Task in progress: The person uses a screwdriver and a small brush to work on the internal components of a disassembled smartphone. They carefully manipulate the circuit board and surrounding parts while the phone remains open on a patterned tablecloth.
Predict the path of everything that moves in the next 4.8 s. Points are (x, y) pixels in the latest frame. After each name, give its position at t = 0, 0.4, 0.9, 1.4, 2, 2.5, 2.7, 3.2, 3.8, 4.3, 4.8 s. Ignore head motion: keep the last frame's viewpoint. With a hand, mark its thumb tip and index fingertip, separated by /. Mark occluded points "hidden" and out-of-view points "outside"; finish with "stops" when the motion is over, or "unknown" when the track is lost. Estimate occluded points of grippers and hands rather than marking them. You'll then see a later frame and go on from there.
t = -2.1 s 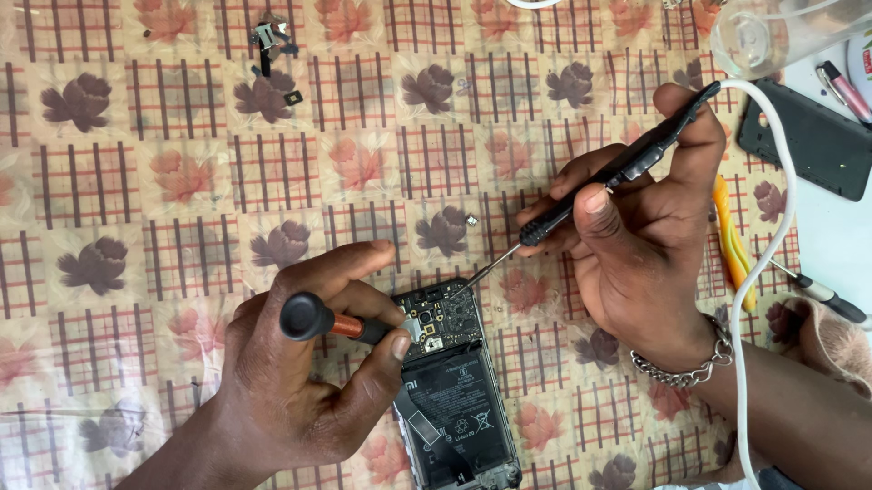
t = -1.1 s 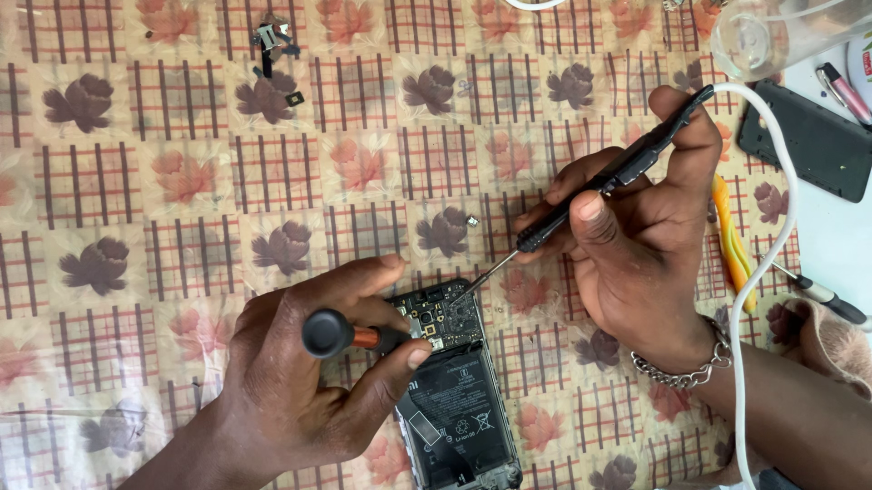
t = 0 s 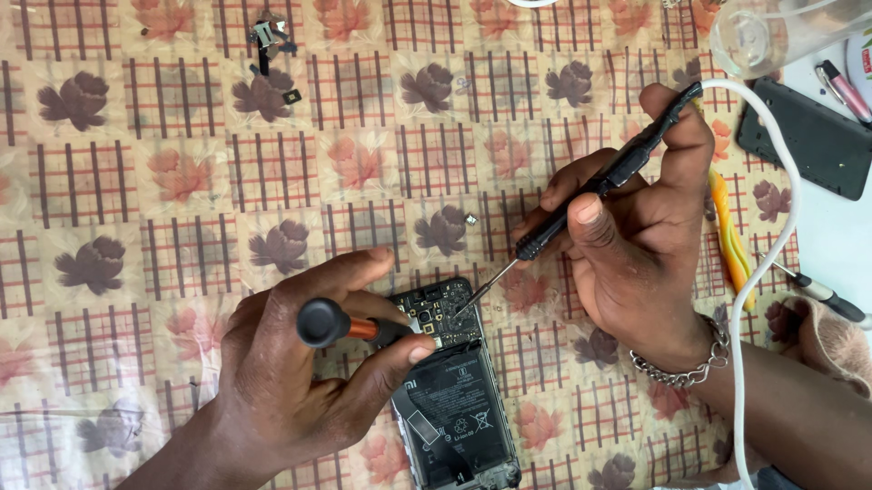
orange and black screwdriver: (362, 328) (367, 332) (370, 333) (349, 335) (316, 341) (347, 323) (355, 320) (356, 320) (356, 329) (348, 291) (343, 291)
black soldering iron with white cord: (593, 191) (593, 193) (593, 195) (599, 192) (611, 189) (612, 187) (615, 186) (620, 186) (606, 185) (614, 191) (616, 190)
left hand: (421, 342)/(372, 256) (421, 345)/(381, 265) (422, 345)/(384, 268) (411, 344)/(356, 260) (387, 325)/(275, 238) (411, 328)/(309, 219) (408, 331)/(324, 225) (405, 336)/(324, 221) (405, 341)/(329, 246) (386, 343)/(282, 229) (384, 317)/(279, 242)
right hand: (588, 200)/(654, 96) (595, 198)/(647, 107) (595, 202)/(648, 103) (600, 199)/(653, 107) (621, 194)/(666, 104) (626, 188)/(672, 102) (629, 186)/(674, 99) (634, 187)/(679, 102) (603, 195)/(649, 103) (603, 200)/(652, 107) (604, 201)/(651, 111)

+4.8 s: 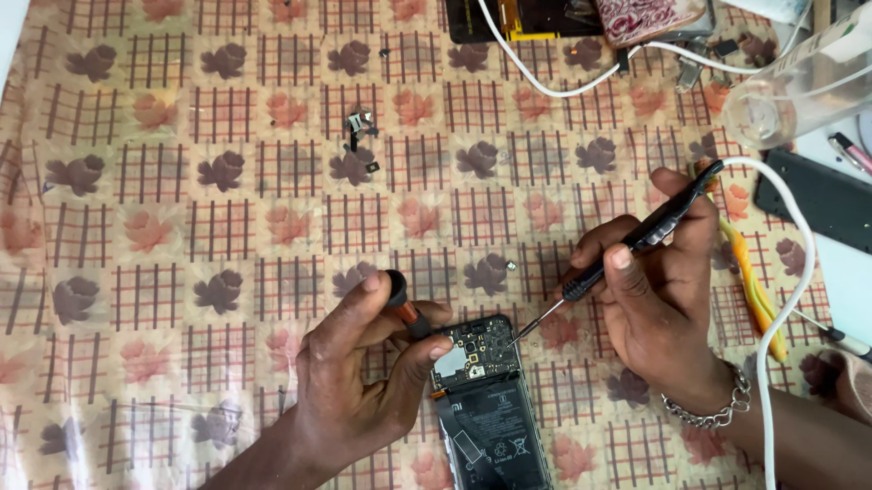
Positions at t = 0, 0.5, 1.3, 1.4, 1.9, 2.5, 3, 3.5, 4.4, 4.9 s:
orange and black screwdriver: (409, 313) (405, 321) (403, 300) (404, 303) (405, 303) (408, 304) (409, 306) (410, 306) (384, 298) (387, 310)
left hand: (438, 340)/(371, 272) (435, 348)/(374, 280) (437, 333)/(366, 256) (437, 333)/(366, 257) (433, 328)/(373, 256) (436, 329)/(377, 258) (435, 333)/(379, 259) (437, 333)/(381, 260) (411, 319)/(335, 249) (420, 334)/(353, 266)

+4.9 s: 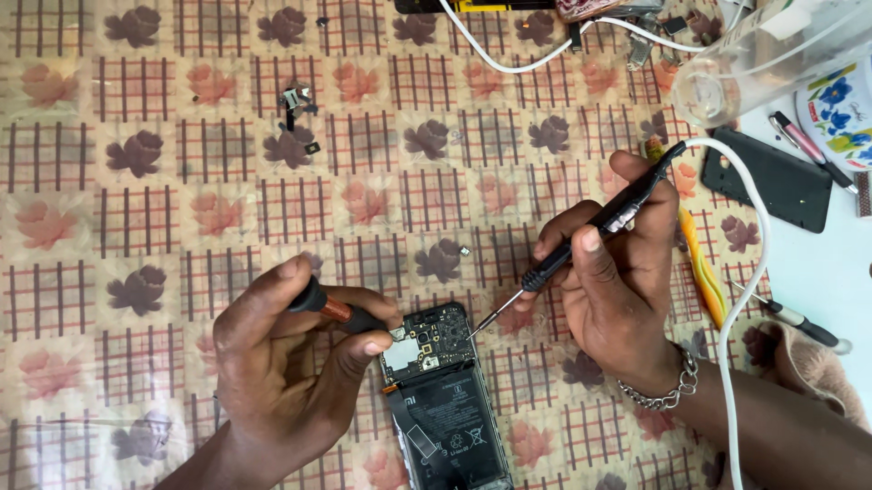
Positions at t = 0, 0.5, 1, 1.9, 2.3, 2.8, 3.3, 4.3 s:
orange and black screwdriver: (337, 312) (341, 308) (350, 304) (360, 310) (369, 310) (353, 317) (346, 313) (366, 319)
black soldering iron with white cord: (594, 227) (599, 230) (601, 228) (606, 228) (604, 227) (599, 225) (614, 233) (572, 241)
left hand: (376, 335)/(292, 264) (373, 325)/(298, 267) (386, 336)/(302, 259) (395, 335)/(311, 269) (404, 335)/(332, 263) (386, 340)/(302, 267) (375, 347)/(297, 257) (393, 347)/(336, 262)
right hand: (593, 232)/(615, 160) (594, 242)/(624, 175) (597, 243)/(629, 171) (602, 239)/(635, 172) (602, 236)/(632, 171) (596, 235)/(630, 168) (621, 227)/(616, 168) (574, 252)/(584, 189)

